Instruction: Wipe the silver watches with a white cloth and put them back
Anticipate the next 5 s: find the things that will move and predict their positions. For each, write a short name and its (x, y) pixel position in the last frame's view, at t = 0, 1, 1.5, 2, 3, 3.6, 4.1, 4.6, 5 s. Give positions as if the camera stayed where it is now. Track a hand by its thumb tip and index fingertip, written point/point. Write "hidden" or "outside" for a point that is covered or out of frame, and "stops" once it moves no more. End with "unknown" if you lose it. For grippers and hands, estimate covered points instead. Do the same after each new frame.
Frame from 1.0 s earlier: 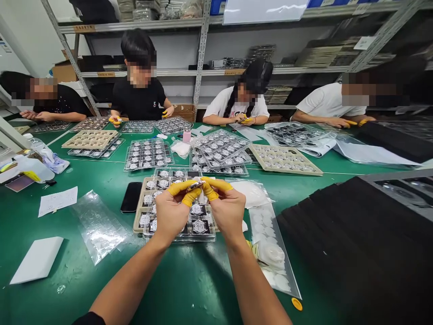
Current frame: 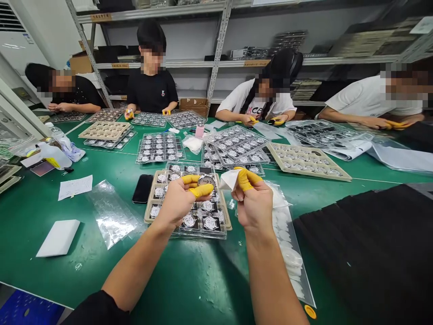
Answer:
white cloth: (230, 179) (214, 187) (243, 179) (279, 186) (255, 188) (211, 183) (203, 193) (203, 195) (205, 192)
silver watch: (206, 185) (204, 181) (181, 172) (202, 162) (205, 170) stops
silver watch: hidden hidden hidden hidden (190, 168) (200, 183) (200, 189) (196, 193) (199, 186)
left hand: (219, 190)/(204, 181) (208, 187)/(207, 178) (185, 174)/(183, 166) (204, 164)/(202, 162) (184, 170)/(193, 169) (200, 191)/(205, 183) (197, 194)/(204, 187) (192, 197)/(203, 188) (205, 193)/(203, 182)
right hand: (238, 172)/(236, 172) (210, 188)/(204, 185) (255, 178)/(261, 171) (283, 178)/(292, 169) (258, 184)/(256, 174) (219, 185)/(220, 176) (213, 189)/(206, 187) (214, 194)/(203, 190) (211, 188)/(204, 181)

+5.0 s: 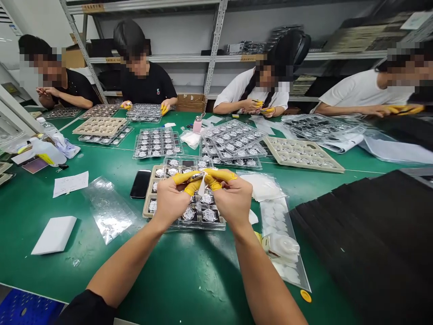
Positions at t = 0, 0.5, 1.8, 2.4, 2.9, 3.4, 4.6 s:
white cloth: (204, 183) (206, 180) (205, 176) (206, 178) (216, 176) hidden (249, 180)
silver watch: (198, 177) (198, 176) (198, 179) (196, 174) (203, 179) (185, 161) (185, 164)
left hand: (204, 184)/(202, 173) (206, 181)/(202, 173) (196, 185)/(198, 177) (198, 178)/(197, 170) (205, 185)/(202, 176) (185, 160)/(184, 158) (163, 164)/(172, 161)
right hand: (210, 179)/(203, 173) (218, 184)/(207, 174) (212, 185)/(200, 180) (203, 176)/(203, 174) (220, 175)/(215, 173) unknown

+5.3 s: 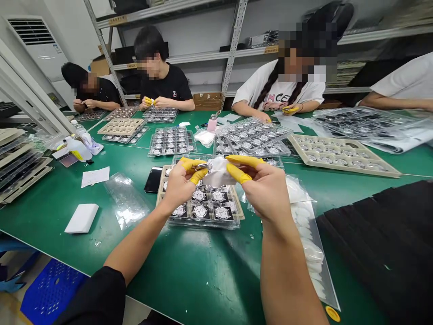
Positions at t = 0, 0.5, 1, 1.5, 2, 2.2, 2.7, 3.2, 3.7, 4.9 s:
white cloth: (219, 172) (212, 170) (209, 173) (208, 170) (215, 169) (213, 171) (220, 173) (206, 183) (214, 183) (212, 170)
silver watch: (202, 167) (202, 173) (200, 175) (199, 175) (207, 171) (204, 174) (207, 168) (202, 176) (209, 175) (202, 178)
left hand: (207, 172)/(208, 166) (202, 176)/(210, 170) (198, 178)/(208, 171) (196, 178)/(207, 173) (200, 177)/(207, 167) (199, 179)/(208, 170) (208, 175)/(206, 167) (198, 182)/(205, 171) (204, 183)/(211, 175) (209, 183)/(208, 176)
right hand: (227, 169)/(225, 161) (220, 175)/(207, 169) (222, 179)/(207, 171) (218, 179)/(204, 173) (221, 175)/(210, 168) (219, 176)/(208, 168) (234, 174)/(221, 166) (211, 176)/(206, 172) (218, 180)/(211, 173) (213, 178)/(206, 173)

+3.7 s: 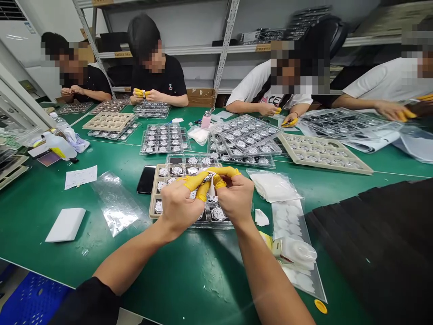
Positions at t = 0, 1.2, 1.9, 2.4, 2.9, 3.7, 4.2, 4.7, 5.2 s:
white cloth: (212, 185) (211, 172) (222, 180) (223, 173) (292, 164) (239, 189) (228, 179) (235, 184) (241, 180)
silver watch: (208, 178) (200, 180) (206, 180) (209, 178) (176, 158) (174, 163) hidden hidden hidden
silver watch: hidden hidden hidden hidden (177, 171) (177, 171) (177, 171) (176, 171) (209, 172)
left hand: (202, 186)/(210, 177) (207, 186)/(206, 178) (217, 179)/(210, 174) (215, 177)/(209, 174) (180, 156)/(178, 155) (164, 162)/(165, 160) (170, 171)/(178, 172) (171, 171)/(178, 171) (214, 179)/(213, 172)
right hand: (217, 181)/(209, 174) (212, 180)/(205, 176) (219, 174)/(220, 174) (227, 171)/(233, 169) (292, 154)/(301, 153) (239, 181)/(236, 176) (223, 182)/(224, 178) (232, 180)/(231, 177) (242, 187)/(245, 179)

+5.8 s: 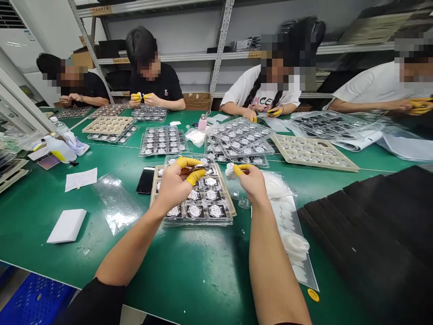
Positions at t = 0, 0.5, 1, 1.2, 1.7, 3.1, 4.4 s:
white cloth: (231, 170) (215, 174) (214, 170) (220, 168) (209, 164) (208, 170) (213, 167)
silver watch: (200, 168) (202, 169) (202, 170) (203, 170) (198, 171) (198, 178) (203, 176)
left hand: (208, 173)/(202, 168) (203, 174)/(202, 167) (201, 176)/(205, 168) (203, 177)/(206, 168) (195, 175)/(205, 168) (196, 180)/(206, 171) (202, 181)/(209, 170)
right hand: (233, 167)/(235, 169) (211, 169)/(219, 159) (213, 173)/(214, 166) (213, 174)/(216, 169) (218, 174)/(205, 170) (207, 172)/(206, 173) (210, 174)/(205, 171)

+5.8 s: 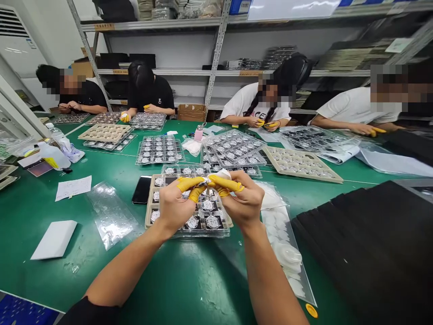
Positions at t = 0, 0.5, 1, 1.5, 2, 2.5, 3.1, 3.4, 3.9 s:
white cloth: (220, 178) (207, 183) (223, 173) (217, 178) (214, 178) (209, 178) (209, 180) (211, 181) (225, 179)
silver watch: (205, 181) (201, 180) (202, 179) (201, 187) (201, 187) (197, 190) (201, 184) (202, 186) (199, 183)
left hand: (197, 187)/(202, 180) (203, 185)/(199, 177) (206, 186)/(199, 177) (199, 190)/(207, 182) (198, 189)/(203, 185) (193, 189)/(197, 190) (190, 191)/(199, 187) (197, 190)/(201, 189) (204, 186)/(194, 180)
right hand: (218, 185)/(209, 179) (207, 180)/(205, 177) (219, 179)/(213, 175) (216, 187)/(208, 185) (215, 186)/(203, 183) (216, 186)/(203, 185) (218, 184)/(205, 182) (219, 186)/(208, 181) (229, 170)/(227, 166)

